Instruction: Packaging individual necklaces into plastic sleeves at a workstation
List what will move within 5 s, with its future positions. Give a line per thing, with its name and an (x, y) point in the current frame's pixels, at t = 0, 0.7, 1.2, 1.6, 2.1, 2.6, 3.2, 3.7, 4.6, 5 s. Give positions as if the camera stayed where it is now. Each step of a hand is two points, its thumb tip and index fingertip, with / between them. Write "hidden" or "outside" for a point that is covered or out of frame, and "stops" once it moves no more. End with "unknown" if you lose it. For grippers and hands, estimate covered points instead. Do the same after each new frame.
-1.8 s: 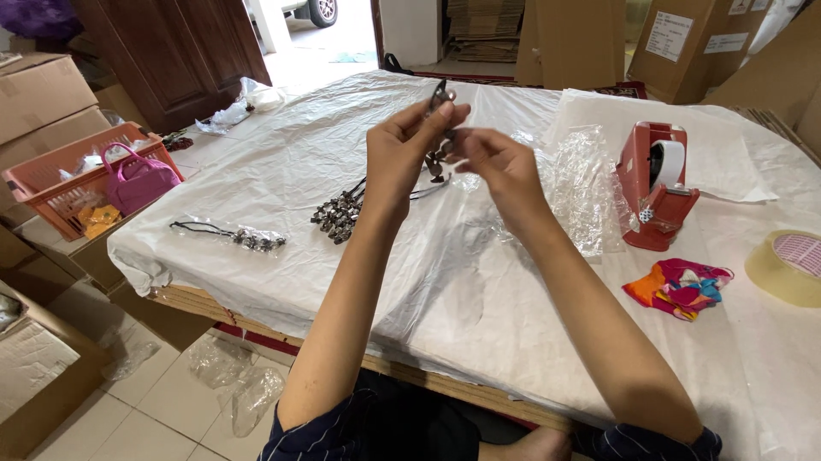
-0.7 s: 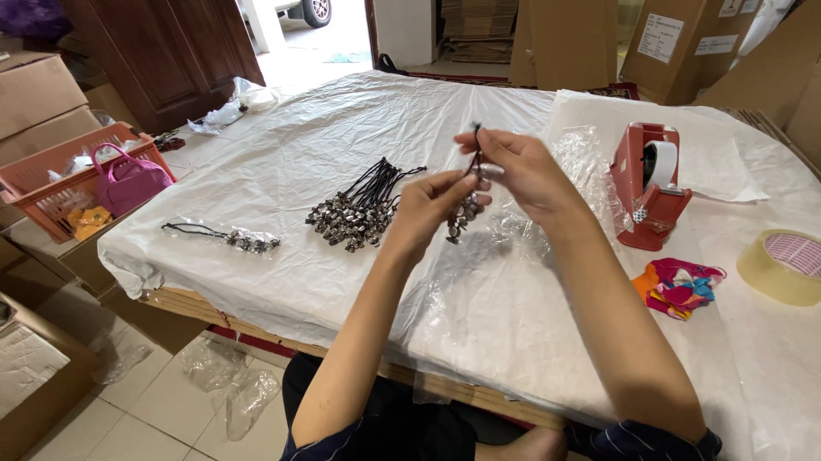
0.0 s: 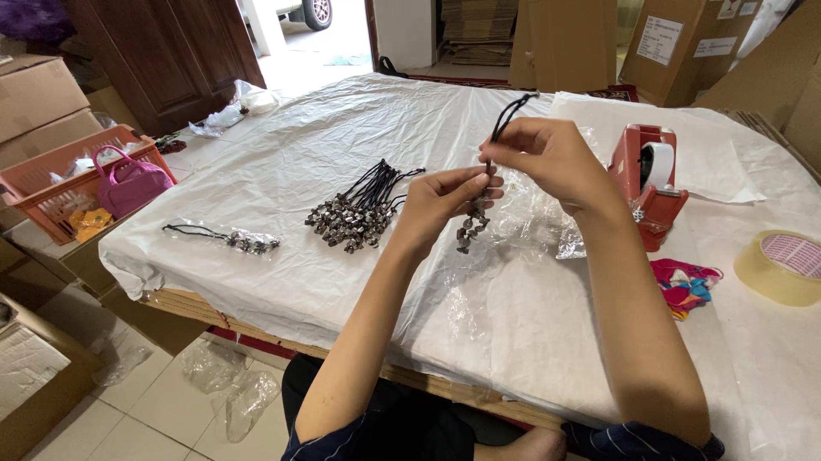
black cord necklace with metal beads: (486, 179) (490, 183) (462, 161) (454, 132) (439, 126) (397, 140) (441, 147) (458, 146) (494, 178) (505, 175)
clear plastic sleeve: (464, 284) (463, 288) (474, 257) (456, 224) (442, 219) (412, 216) (454, 192) (460, 181) (480, 203) (488, 210)
left hand: (487, 176)/(492, 169) (495, 182)/(499, 175) (477, 137)/(475, 129) (452, 101)/(454, 85) (441, 102)/(440, 91) (405, 106)/(405, 96) (443, 105)/(446, 77) (454, 141)/(443, 122) (475, 197)/(468, 166) (496, 227)/(485, 179)
right hand: (483, 154)/(487, 143) (489, 144)/(503, 135) (465, 196)/(461, 180) (433, 203)/(422, 196) (420, 178)/(426, 155) (461, 138)/(431, 149) (443, 162)/(442, 152) (470, 137)/(468, 131) (507, 140)/(523, 126) (519, 121)/(518, 119)

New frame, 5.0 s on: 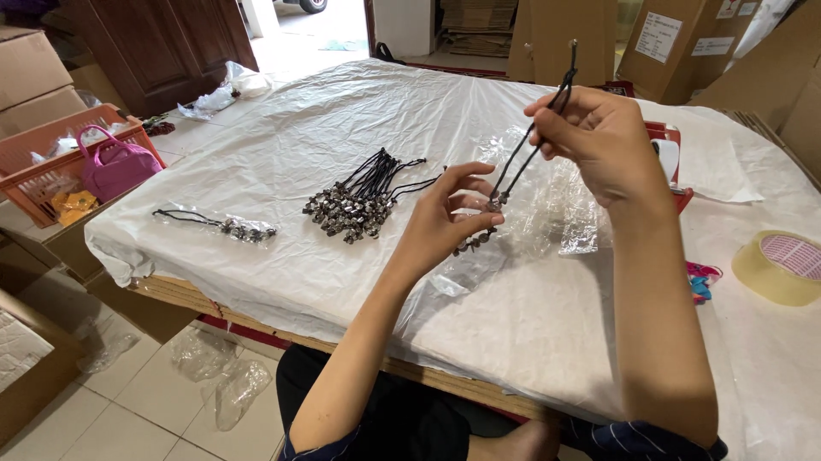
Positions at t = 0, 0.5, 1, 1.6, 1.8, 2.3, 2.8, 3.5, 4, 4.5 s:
black cord necklace with metal beads: (513, 169) (514, 173) (513, 170) (504, 170) (503, 167) (510, 168) (520, 181) (509, 188) (502, 196) (499, 191)
left hand: (502, 222)/(492, 173) (497, 240)/(495, 181) (493, 232)/(488, 190) (487, 191)/(491, 182) (489, 175)/(493, 168) (497, 165)/(501, 155) (505, 169)/(510, 163) (512, 173)/(514, 161) stops
right hand: (531, 114)/(529, 111) (525, 140)/(542, 127) (519, 115)/(548, 119) (504, 139)/(518, 132) (512, 128)/(522, 116) (522, 110)/(531, 106) (525, 119)/(545, 108) (532, 112)/(546, 94) (523, 134)/(530, 120) (529, 109)/(539, 93)

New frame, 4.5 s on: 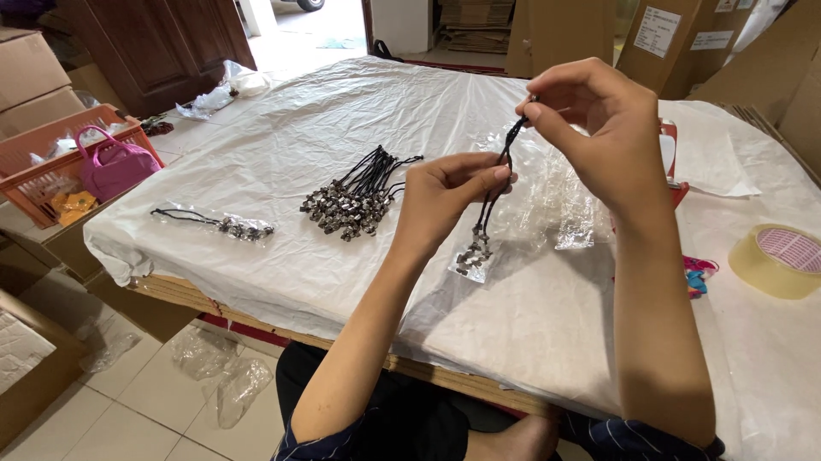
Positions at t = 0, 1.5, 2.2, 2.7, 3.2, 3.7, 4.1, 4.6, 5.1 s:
black cord necklace with metal beads: (494, 190) (496, 212) (492, 207) (489, 194) (506, 190) (506, 175) (482, 114) (459, 99) (449, 109)
clear plastic sleeve: (490, 205) (494, 221) (489, 215) (486, 202) (502, 203) (503, 185) (486, 114) (465, 106) (453, 116)
left hand: (506, 173)/(504, 157) (507, 189)/(514, 176) (510, 189)/(509, 172) (512, 168)/(504, 150) (528, 175)/(525, 159) (536, 145)/(531, 126) (492, 34)/(486, 19) (474, 13)/outside (465, 14)/(455, 3)
right hand: (522, 106)/(532, 90) (513, 165)/(508, 148) (516, 147)/(519, 133) (525, 114)/(531, 108) (531, 86)/(537, 87) (531, 90)/(533, 88) (478, 221)/(466, 190) (447, 247)/(436, 219) (441, 235)/(429, 242)

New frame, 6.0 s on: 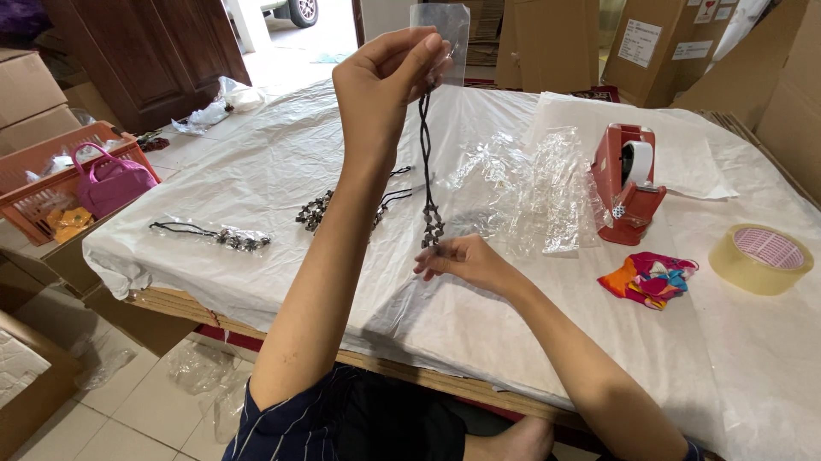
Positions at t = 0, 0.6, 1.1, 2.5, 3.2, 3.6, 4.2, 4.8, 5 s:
black cord necklace with metal beads: (427, 173) (427, 194) (423, 199) (525, 124) (451, 210) (463, 207) (485, 191) (465, 262) (465, 262)
clear plastic sleeve: (435, 141) (427, 152) (418, 190) (520, 132) (449, 221) (460, 216) (479, 203) (434, 281) (430, 284)
left hand: (436, 41)/(435, 34) (411, 34)/(416, 36) (384, 144)/(393, 139) (409, 211)/(407, 204) (456, 245)/(458, 227) (469, 249)/(457, 241) (462, 252)/(466, 239) (448, 369)/(415, 317) (441, 383)/(404, 330)
right hand: (426, 263)/(418, 260) (429, 268)/(420, 264) (445, 262)/(440, 249) (565, 47)/(567, 36) (452, 148)/(448, 139) (484, 144)/(481, 134) (509, 115)/(504, 106) (444, 207)/(441, 198) (442, 240)/(434, 239)

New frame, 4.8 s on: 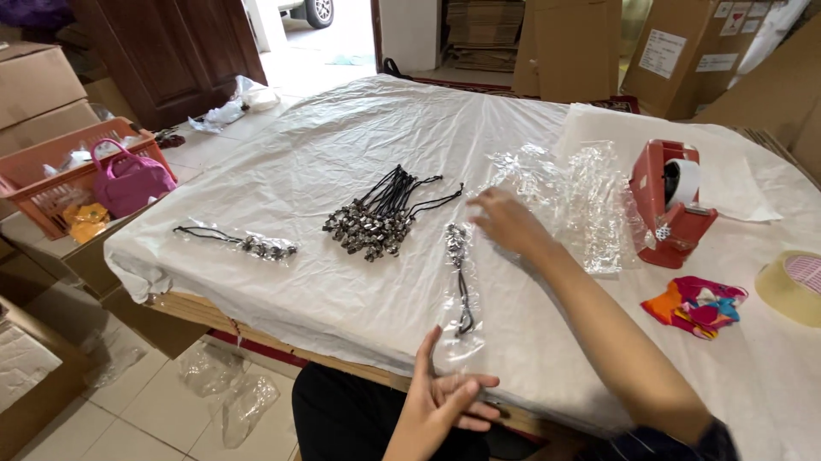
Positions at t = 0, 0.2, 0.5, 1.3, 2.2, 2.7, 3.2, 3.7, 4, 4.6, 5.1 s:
clear plastic sleeve: (460, 295) (457, 298) (454, 302) (487, 295) (495, 289) (495, 286) stops
left hand: (475, 388)/(439, 331) (468, 403)/(428, 344) (455, 397)/(418, 350) (486, 392)/(495, 377) (496, 352)/(487, 346) (494, 343)/(482, 304) (511, 361)/(505, 323) (509, 362)/(502, 325) (497, 334)/(498, 328) (493, 341)/(504, 321) (495, 343)/(505, 326)
right hand: (469, 217)/(465, 207) (469, 252)/(460, 251) (480, 304)/(423, 308) (518, 314)/(495, 302) (514, 348)/(506, 345) (507, 323)/(509, 319) (506, 326)/(510, 298) (512, 345)/(501, 321) (513, 346)/(500, 322) (535, 331)/(521, 311) (702, 191)/(698, 211)

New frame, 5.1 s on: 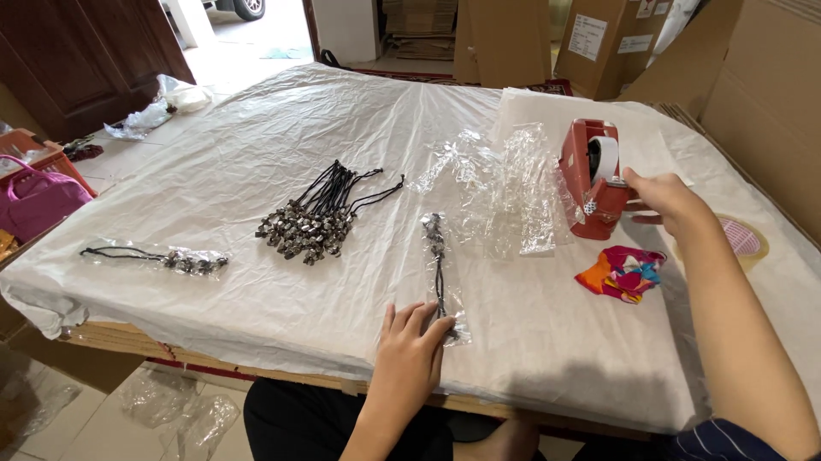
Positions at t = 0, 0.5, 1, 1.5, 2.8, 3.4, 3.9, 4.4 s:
right hand: (624, 171)/(622, 190) (612, 180)/(614, 184) (617, 173)/(616, 177) (623, 178)/(617, 180) (648, 182)/(603, 204) (611, 182)/(613, 186) stops

